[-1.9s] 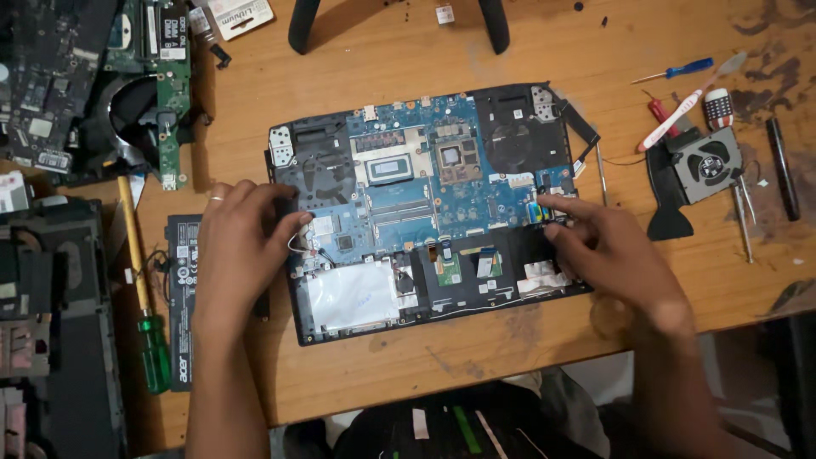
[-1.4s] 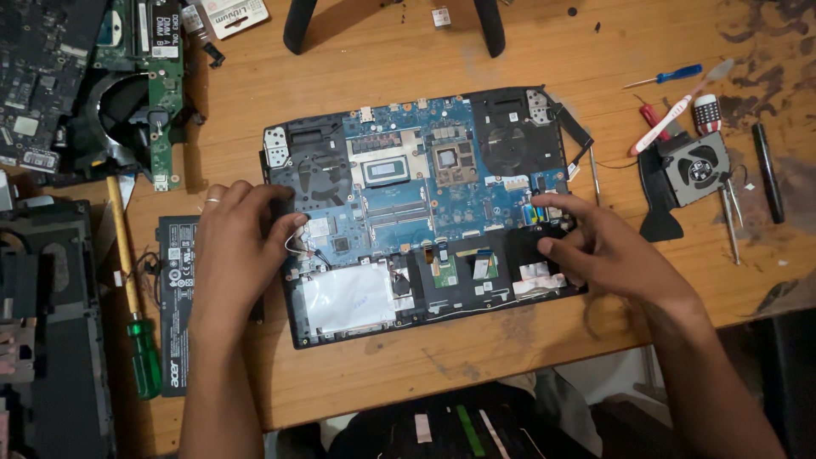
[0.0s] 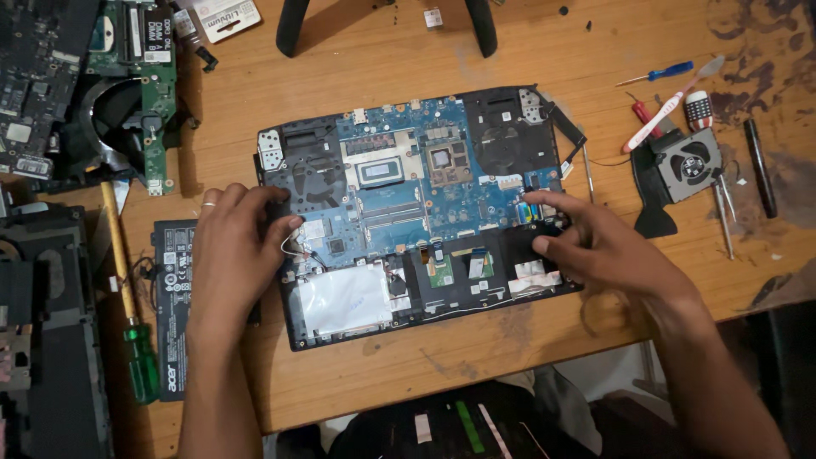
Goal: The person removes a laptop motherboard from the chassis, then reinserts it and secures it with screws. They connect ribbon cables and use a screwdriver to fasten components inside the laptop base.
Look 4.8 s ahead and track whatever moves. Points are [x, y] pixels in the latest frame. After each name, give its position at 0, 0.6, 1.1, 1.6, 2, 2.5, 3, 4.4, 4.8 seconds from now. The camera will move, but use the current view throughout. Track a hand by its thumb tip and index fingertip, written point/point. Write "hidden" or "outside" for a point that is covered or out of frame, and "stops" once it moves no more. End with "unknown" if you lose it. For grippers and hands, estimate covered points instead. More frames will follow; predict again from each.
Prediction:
left hand: [300, 222]/[279, 199] [297, 208]/[284, 195] [473, 235]/[467, 220] [500, 227]/[521, 225] [492, 226]/[517, 219] [438, 228]/[442, 218] [409, 228]/[410, 216] stops
right hand: [541, 248]/[527, 204] [538, 231]/[528, 206] [538, 233]/[534, 206] [539, 231]/[537, 207] [538, 231]/[533, 209] [532, 231]/[524, 218] [534, 226]/[534, 199] [541, 227]/[541, 209] [533, 226]/[532, 207]

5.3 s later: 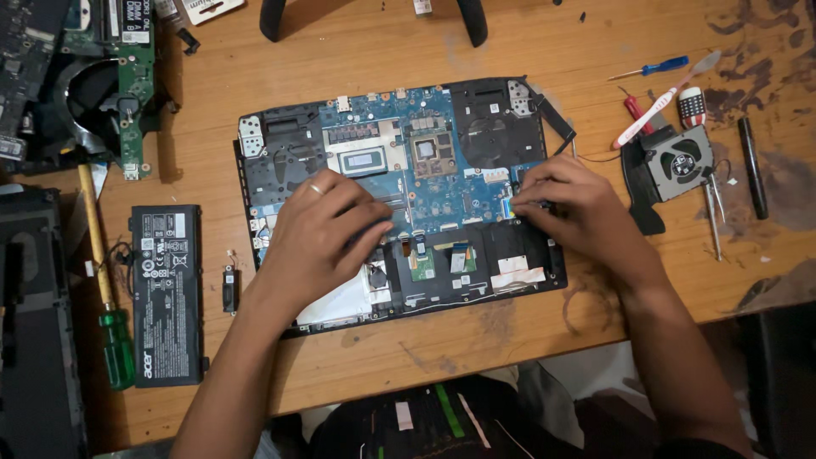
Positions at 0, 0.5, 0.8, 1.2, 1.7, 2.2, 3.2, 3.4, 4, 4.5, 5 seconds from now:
left hand: [390, 227]/[384, 214] [379, 223]/[375, 210] [380, 225]/[376, 212] [422, 252]/[422, 237] [441, 241]/[442, 234] [423, 210]/[419, 201] [395, 214]/[387, 202] [395, 216]/[388, 202] [398, 219]/[391, 203] stops
right hand: [519, 213]/[516, 202] [517, 218]/[507, 213] [522, 242]/[513, 218] [482, 261]/[490, 247] [478, 259]/[464, 244] [472, 251]/[463, 247] [465, 244]/[460, 240] stops

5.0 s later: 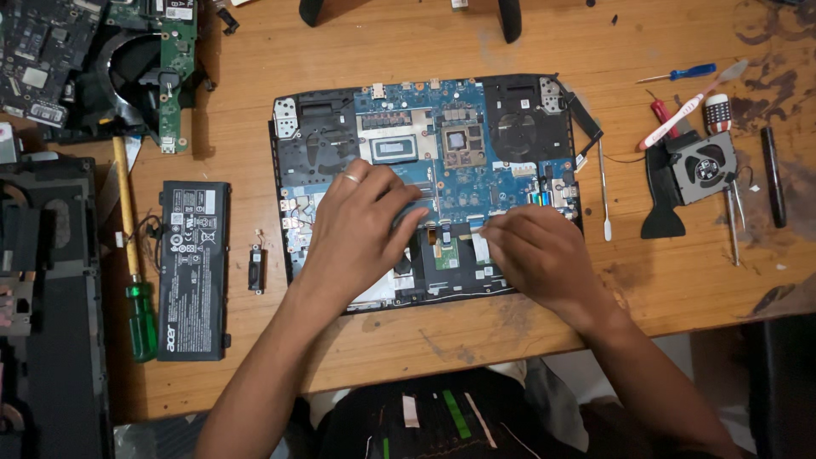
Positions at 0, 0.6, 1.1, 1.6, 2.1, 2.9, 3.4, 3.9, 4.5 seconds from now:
left hand: [425, 214]/[417, 195] [442, 230]/[435, 215] [463, 254]/[464, 236] [467, 253]/[466, 233] [474, 265]/[465, 235] [465, 262]/[466, 233] [468, 245]/[465, 232] stops

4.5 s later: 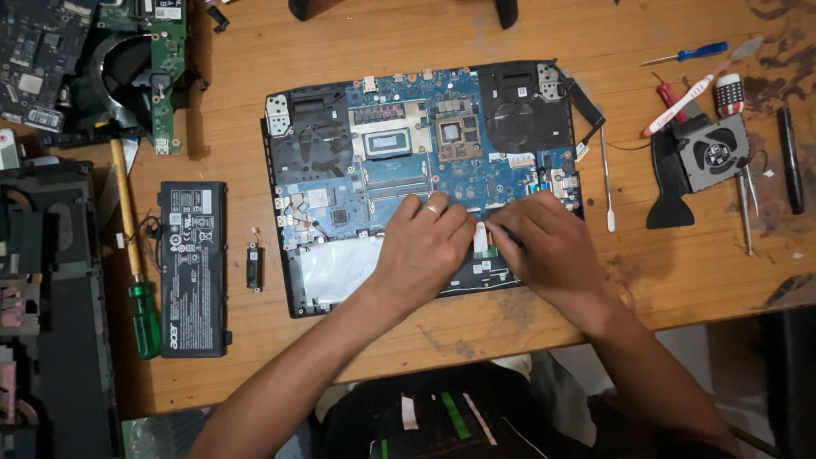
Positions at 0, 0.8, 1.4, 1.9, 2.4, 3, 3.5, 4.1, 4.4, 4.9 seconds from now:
left hand: [465, 237]/[470, 224] [468, 226]/[463, 222] [467, 222]/[456, 221] [464, 222]/[457, 222] [469, 226]/[456, 228] [472, 228]/[455, 233] [467, 230]/[456, 233] [468, 230]/[458, 233] [462, 232]/[451, 235] [467, 247]/[470, 226]
right hand: [492, 227]/[495, 219] [486, 222]/[498, 216] [490, 221]/[499, 216] [486, 220]/[499, 214] [487, 220]/[498, 218] [505, 232]/[476, 221] [506, 239]/[482, 220] [514, 238]/[483, 224] stops

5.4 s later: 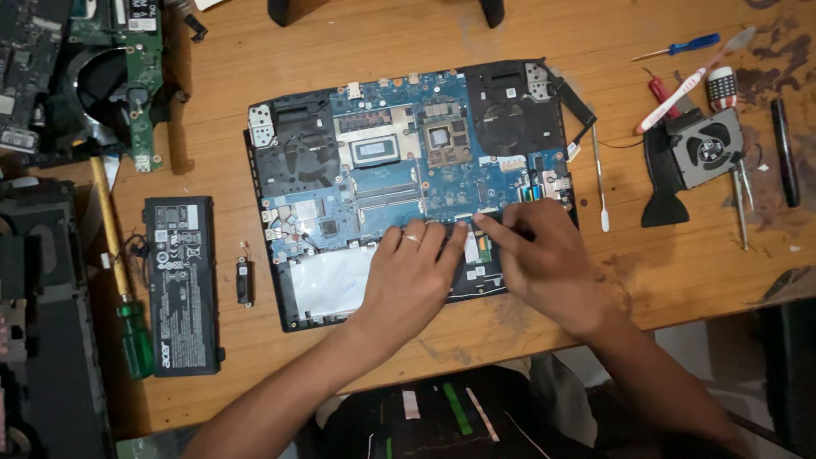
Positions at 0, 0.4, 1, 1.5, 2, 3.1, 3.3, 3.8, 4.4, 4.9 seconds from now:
metal tweezers: [746, 185] [746, 185] [746, 185] [746, 185] [746, 185] [768, 149] outside outside [707, 137] [547, 235]
left hand: [442, 260]/[459, 221] [435, 261]/[456, 218] [435, 266]/[458, 221] [437, 271]/[457, 220] [438, 271]/[460, 221] [443, 283]/[460, 222] [445, 289]/[463, 224] [446, 283]/[460, 222] [463, 286]/[474, 249] [475, 273]/[463, 227]
right hand: [504, 239]/[477, 220] [621, 185]/[623, 179] [674, 200]/[676, 193] [670, 197]/[670, 191] [683, 196]/[683, 189] [788, 188]/[802, 178] outside outside [616, 161]/[602, 138] [503, 228]/[510, 210]

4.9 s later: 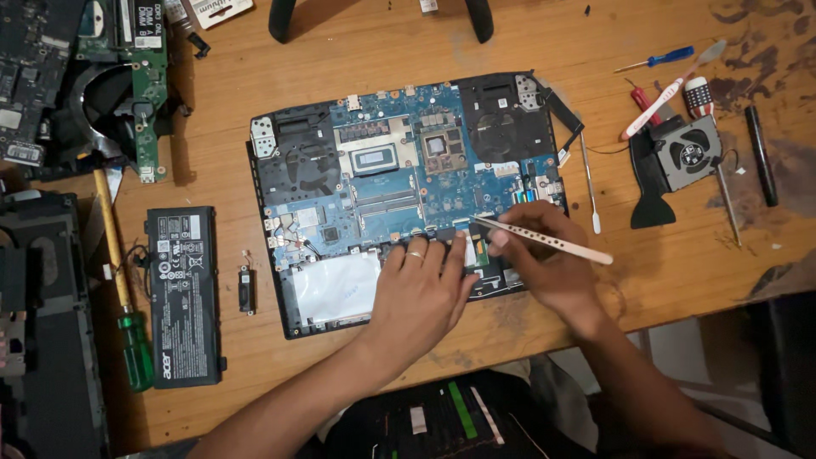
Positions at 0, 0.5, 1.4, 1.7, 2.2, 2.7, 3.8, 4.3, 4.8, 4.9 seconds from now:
metal tweezers: [543, 240] [521, 270] [506, 271] [511, 270] [513, 276] [508, 272] [496, 278] stops
right hand: [499, 236]/[505, 218] [496, 254]/[503, 247] [481, 253]/[487, 251] [480, 252]/[485, 249] [486, 256]/[496, 251] [483, 257]/[493, 250] [472, 260]/[483, 258] [472, 261]/[482, 257] [469, 260]/[480, 255] [468, 259]/[480, 250]

